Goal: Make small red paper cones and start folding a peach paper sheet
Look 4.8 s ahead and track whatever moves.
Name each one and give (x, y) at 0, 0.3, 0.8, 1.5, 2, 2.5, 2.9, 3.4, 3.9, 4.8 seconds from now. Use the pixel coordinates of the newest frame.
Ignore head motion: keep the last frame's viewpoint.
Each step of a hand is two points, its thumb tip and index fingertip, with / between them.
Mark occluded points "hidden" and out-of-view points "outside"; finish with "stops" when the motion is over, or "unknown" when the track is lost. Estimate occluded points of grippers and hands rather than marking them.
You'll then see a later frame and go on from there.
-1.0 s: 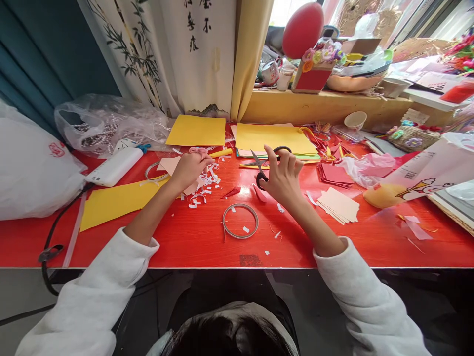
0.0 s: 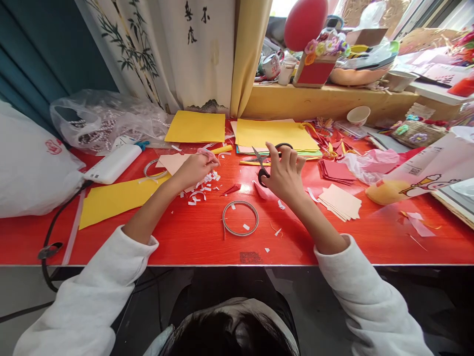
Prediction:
black-handled scissors: (264, 164) (269, 162) (276, 171) stops
thin white tape roll: (241, 218) (241, 218) (241, 218) (241, 218) (241, 218) (241, 218) (241, 218) (241, 192) (238, 171) (227, 192)
small red paper cone: (232, 189) (235, 187) (238, 189) (244, 177) (243, 169) (243, 174) (251, 170) (260, 158) (251, 167) (249, 161)
left hand: (218, 164)/(218, 168) (233, 192)/(231, 188) (235, 190)/(234, 191) (240, 174)/(239, 176) (249, 174)/(241, 174) (249, 174)/(242, 174) (235, 199)/(236, 196) (236, 197)/(232, 198) (246, 174)/(246, 155) (242, 167)/(239, 166)
right hand: (268, 173)/(268, 143) (272, 165)/(272, 160) (282, 176)/(284, 165) (242, 175)/(240, 180) (242, 174)/(244, 176) (237, 183)/(244, 183) (245, 175)/(253, 179) (256, 162)/(259, 165) (250, 174)/(248, 177) (250, 166)/(250, 167)

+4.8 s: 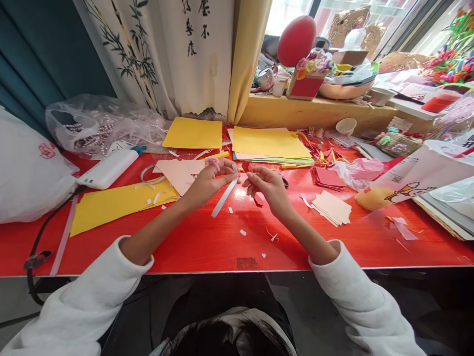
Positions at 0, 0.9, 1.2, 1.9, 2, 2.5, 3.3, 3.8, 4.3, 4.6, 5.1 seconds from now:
thin white tape roll: (224, 198) (261, 180) (245, 212) (245, 213) (244, 212) (243, 213) (240, 211) (239, 205) (243, 207) (241, 210) (241, 211)
left hand: (240, 174)/(237, 173) (249, 187)/(251, 176) (248, 184)/(250, 165) (242, 174)/(233, 149) (242, 174)/(233, 150) (241, 173)/(234, 155) (243, 175)/(237, 155) (241, 172)/(237, 155) (246, 177)/(239, 155) stops
right hand: (247, 173)/(247, 174) (249, 171)/(245, 169) (246, 174)/(242, 170) (241, 179)/(236, 172) (241, 179)/(235, 173) (240, 180)/(235, 173) (244, 176)/(239, 169) (246, 174)/(241, 168) (243, 178)/(237, 172) (241, 181)/(234, 174) (242, 182)/(232, 174)

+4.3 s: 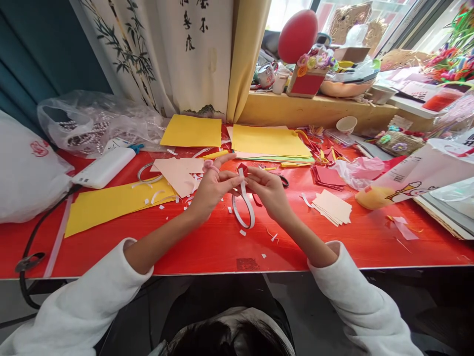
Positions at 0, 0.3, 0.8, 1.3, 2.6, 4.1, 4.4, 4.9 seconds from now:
thin white tape roll: (243, 208) (241, 210) (241, 211) (240, 212) (238, 214) (225, 217) (228, 218) (235, 223)
left hand: (246, 177)/(239, 154) (244, 176)/(234, 152) (244, 176)/(236, 153) (245, 176)/(235, 159) (243, 176)/(239, 172) (245, 172)/(238, 181) stops
right hand: (243, 178)/(237, 171) (241, 181)/(234, 174) (242, 182)/(232, 173) (242, 183)/(232, 175) (240, 187)/(227, 169) (239, 185)/(233, 170) (240, 186)/(233, 171) (236, 186)/(234, 174)

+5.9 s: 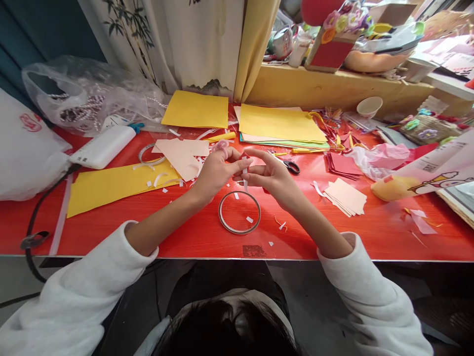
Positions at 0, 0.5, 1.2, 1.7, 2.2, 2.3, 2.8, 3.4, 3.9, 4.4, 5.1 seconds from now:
thin white tape roll: (239, 212) (243, 208) (250, 169) (282, 133) (276, 134) (276, 137) (278, 140) (273, 143) (256, 127) (249, 136) (246, 137)
small red paper cone: (245, 158) (244, 154) (234, 142) (239, 176) (244, 184) (245, 184) (247, 187) (245, 189) (244, 186) (244, 188) (240, 184)
left hand: (254, 157)/(243, 170) (257, 152)/(241, 167) (222, 108)/(241, 145) (258, 159)/(255, 173) (263, 178)/(262, 182) (265, 175)/(258, 184) (267, 176)/(254, 191) (267, 178)/(277, 172) (260, 168)/(267, 156) (260, 171)/(264, 152) (256, 169)/(260, 152)
right hand: (242, 175)/(244, 153) (240, 177)/(238, 157) (245, 171)/(240, 155) (267, 154)/(250, 151) (269, 153)/(255, 143) (269, 153)/(255, 144) (270, 155)/(256, 146) (267, 157)/(254, 139) (298, 154)/(295, 149) (285, 171)/(291, 171) (286, 173)/(287, 172)

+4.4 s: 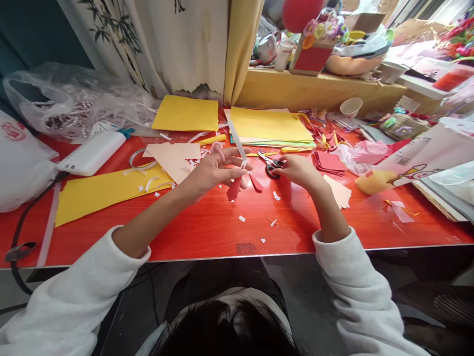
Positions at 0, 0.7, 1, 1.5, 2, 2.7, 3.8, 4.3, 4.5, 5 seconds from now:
black-handled scissors: (271, 165) (273, 165) (279, 161) (278, 142) (260, 174) (264, 176) (262, 179) (260, 180) (259, 177) (258, 188)
thin white tape roll: (236, 138) (233, 140) (232, 140) (231, 140) (228, 134) (242, 135) (244, 138) (255, 134) (252, 155) (251, 178)
small red paper cone: (234, 188) (230, 185) (229, 184) (228, 184) (226, 181) (228, 185) (230, 188) (230, 189) (229, 185) (222, 179)
left hand: (247, 171)/(252, 153) (244, 170)/(248, 154) (243, 168)/(246, 153) (243, 169)/(246, 154) (238, 166)/(244, 149) (240, 172)/(249, 158) (242, 175)/(250, 162) (243, 177)/(255, 155) (238, 171)/(249, 150) (246, 166)/(249, 162)
right hand: (274, 170)/(280, 170) (275, 172)/(277, 172) (277, 164)/(282, 170) (273, 153)/(263, 145) (275, 191)/(252, 180) (271, 186)/(257, 182) (268, 186)/(259, 185) (292, 174)/(247, 187) (307, 172)/(245, 181) (315, 173)/(244, 202)

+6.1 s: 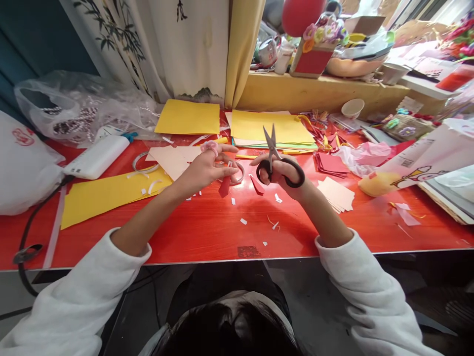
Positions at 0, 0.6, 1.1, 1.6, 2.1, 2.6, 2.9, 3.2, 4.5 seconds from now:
black-handled scissors: (276, 160) (251, 166) (252, 167) (245, 172) (246, 175) stops
small red paper cone: (225, 184) (225, 174) (238, 170) (236, 171) (237, 172) (237, 172) (237, 171) (236, 174) (232, 172)
left hand: (239, 170)/(240, 150) (232, 151)/(232, 149) (244, 164)/(240, 167) (239, 158)/(235, 164) (240, 160)/(234, 168) (240, 161)/(232, 170) (240, 161)/(234, 170) (238, 163)/(229, 173) (235, 159)/(231, 169)
right hand: (270, 161)/(255, 169) (239, 179)/(236, 162) (236, 179)/(240, 151) (234, 188)/(242, 189) (232, 187)/(247, 194) (234, 186)/(247, 194) (233, 187)/(243, 192) (235, 186)/(245, 193) (239, 177)/(235, 183)

